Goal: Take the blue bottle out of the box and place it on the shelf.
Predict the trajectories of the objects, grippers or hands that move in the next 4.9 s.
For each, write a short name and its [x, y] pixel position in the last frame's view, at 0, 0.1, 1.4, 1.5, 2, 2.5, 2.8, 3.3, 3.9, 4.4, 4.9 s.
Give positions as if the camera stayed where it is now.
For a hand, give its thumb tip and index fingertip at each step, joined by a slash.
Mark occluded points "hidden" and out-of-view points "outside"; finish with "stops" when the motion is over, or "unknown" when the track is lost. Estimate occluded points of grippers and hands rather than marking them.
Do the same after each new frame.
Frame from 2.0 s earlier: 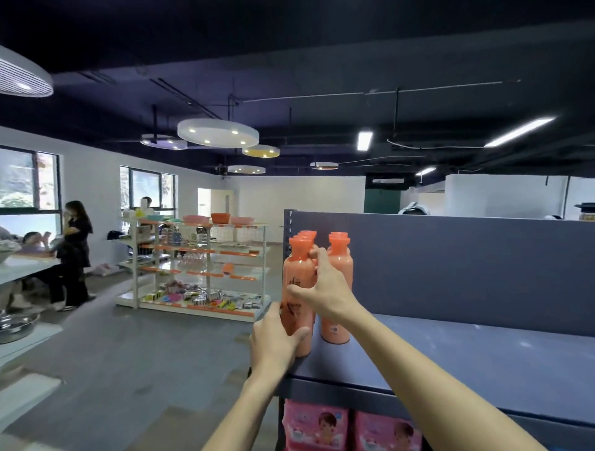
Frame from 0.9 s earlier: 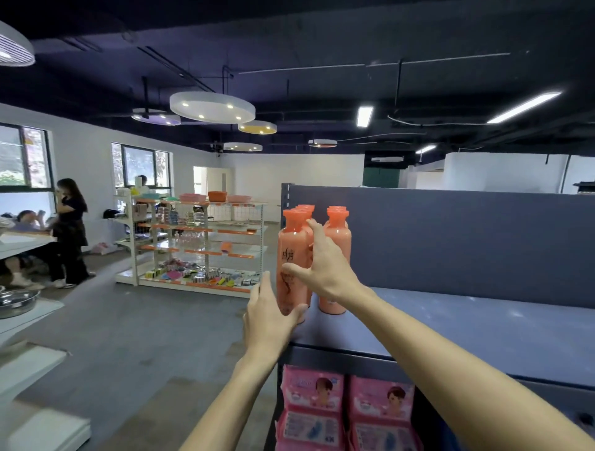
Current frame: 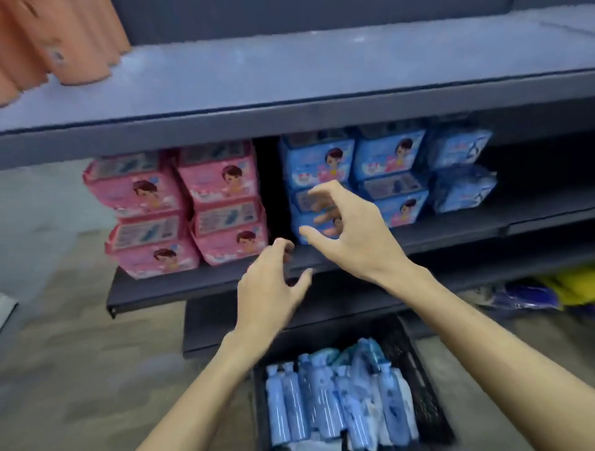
blue bottle: [324, 398] [324, 398] [320, 384] [319, 380] [307, 373] [306, 397] [303, 385] [268, 222] outside outside outside
left hand: [312, 270]/[294, 251] [327, 297]/[311, 281] [316, 416]/[304, 386] [315, 415]/[307, 384] [304, 399]/[290, 378] [318, 410]/[306, 405] [316, 406]/[299, 394] [312, 282]/[287, 238] outside outside outside
right hand: [301, 229]/[310, 197] [322, 268]/[328, 240] [327, 402]/[330, 392] [321, 394]/[328, 386] [314, 385]/[315, 366] [301, 387]/[309, 375] [296, 379]/[305, 353] [266, 249]/[279, 158] outside outside outside

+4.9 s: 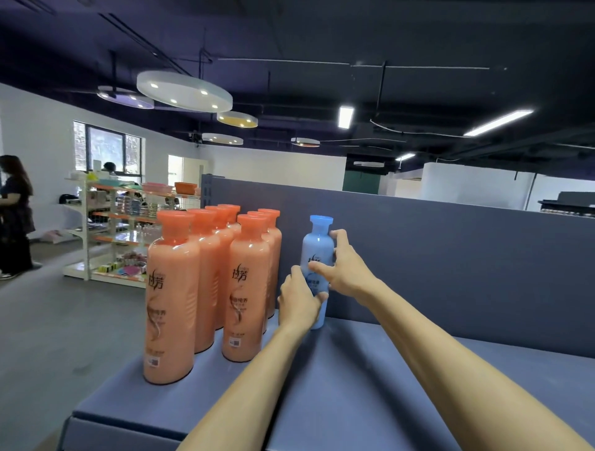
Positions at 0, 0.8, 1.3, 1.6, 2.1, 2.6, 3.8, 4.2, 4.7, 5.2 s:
left hand: [324, 292]/[306, 282] [326, 306]/[303, 277] [351, 355]/[329, 313] outside outside outside outside outside outside outside
right hand: [308, 265]/[323, 239] [316, 274]/[349, 235] [371, 323]/[379, 272] outside/[452, 417] outside outside outside outside outside outside

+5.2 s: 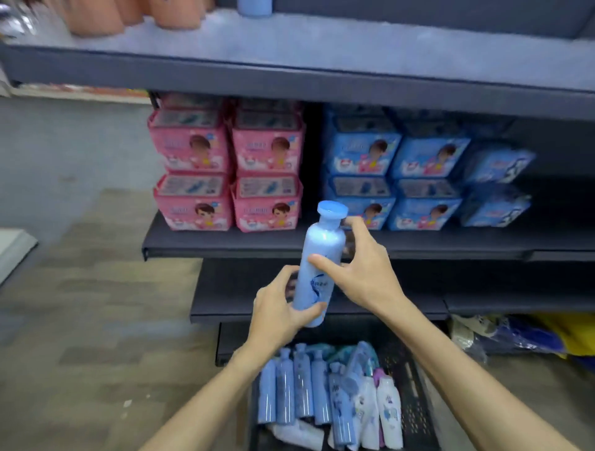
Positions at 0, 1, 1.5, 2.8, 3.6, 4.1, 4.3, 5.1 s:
blue bottle: [320, 263] outside outside outside stops
left hand: [324, 305]/[310, 276] outside outside outside [350, 381]/[344, 362] [345, 421]/[337, 410] [344, 418]/[334, 412] [349, 426]/[333, 420]
right hand: [312, 259]/[331, 230] outside outside outside [367, 351]/[371, 340] [362, 373]/[366, 374] [355, 365]/[359, 367] [328, 382]/[342, 379]

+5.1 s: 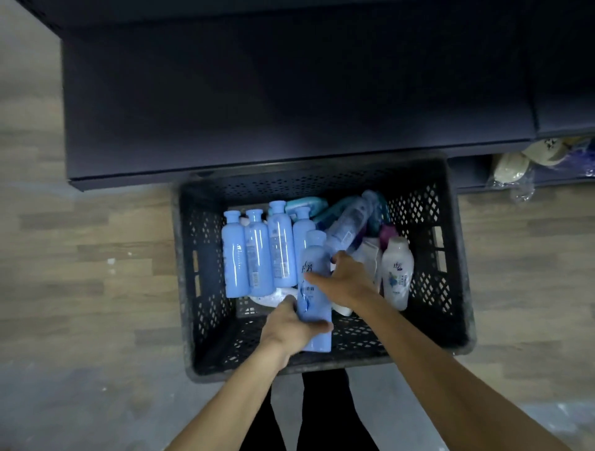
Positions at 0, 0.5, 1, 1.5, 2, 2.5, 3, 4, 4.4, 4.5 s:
blue bottle: [316, 293] [220, 198] hidden hidden hidden hidden hidden hidden hidden hidden
left hand: [335, 328]/[313, 314] [263, 332]/[183, 298] unknown
right hand: [305, 269]/[331, 256] [117, 212]/[204, 99] unknown

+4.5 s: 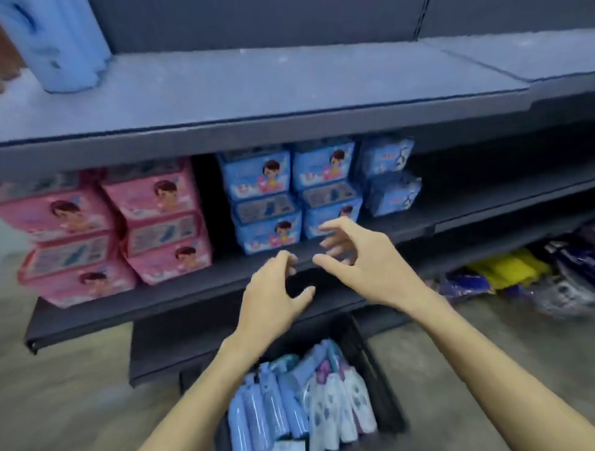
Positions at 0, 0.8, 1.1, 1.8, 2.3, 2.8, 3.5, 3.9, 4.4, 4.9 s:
blue bottle: [308, 365] [308, 365] [312, 361] [306, 379] [284, 367] [220, 265] outside outside outside outside
left hand: [316, 289]/[299, 268] [309, 382]/[307, 366] [301, 384]/[301, 371] [310, 403]/[294, 395] [293, 398]/[275, 384] [239, 309]/[210, 293] [40, 56]/outside [34, 40]/outside [42, 41]/outside [16, 42]/outside
right hand: [315, 260]/[318, 233] [320, 385]/[323, 375] [321, 382]/[325, 376] [307, 373]/[317, 364] [272, 365]/[285, 336] [196, 275]/[209, 227] outside outside outside outside

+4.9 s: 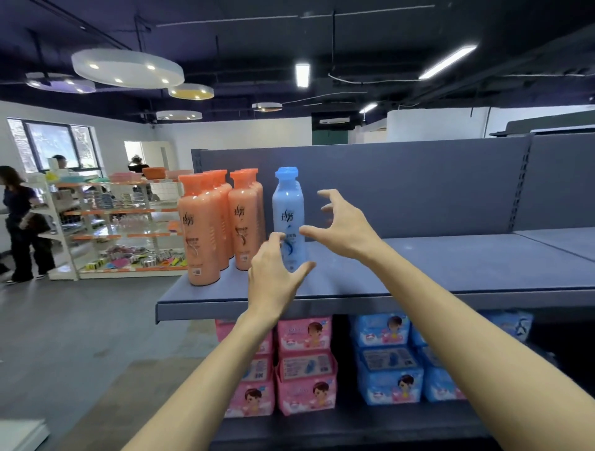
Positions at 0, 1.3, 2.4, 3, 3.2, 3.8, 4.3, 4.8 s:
blue bottle: hidden outside outside [363, 398] [340, 309] [290, 221] [339, 228] [319, 209]
left hand: [315, 261]/[289, 239] outside outside [401, 449]/[373, 416] [395, 367]/[349, 335] [316, 259]/[287, 241] [359, 249]/[334, 245] [334, 229]/[318, 223]
right hand: [301, 227]/[318, 191] outside outside [378, 404]/[382, 361] [357, 324]/[362, 269] [287, 213]/[295, 181] [338, 215]/[344, 192] [323, 202]/[328, 185]

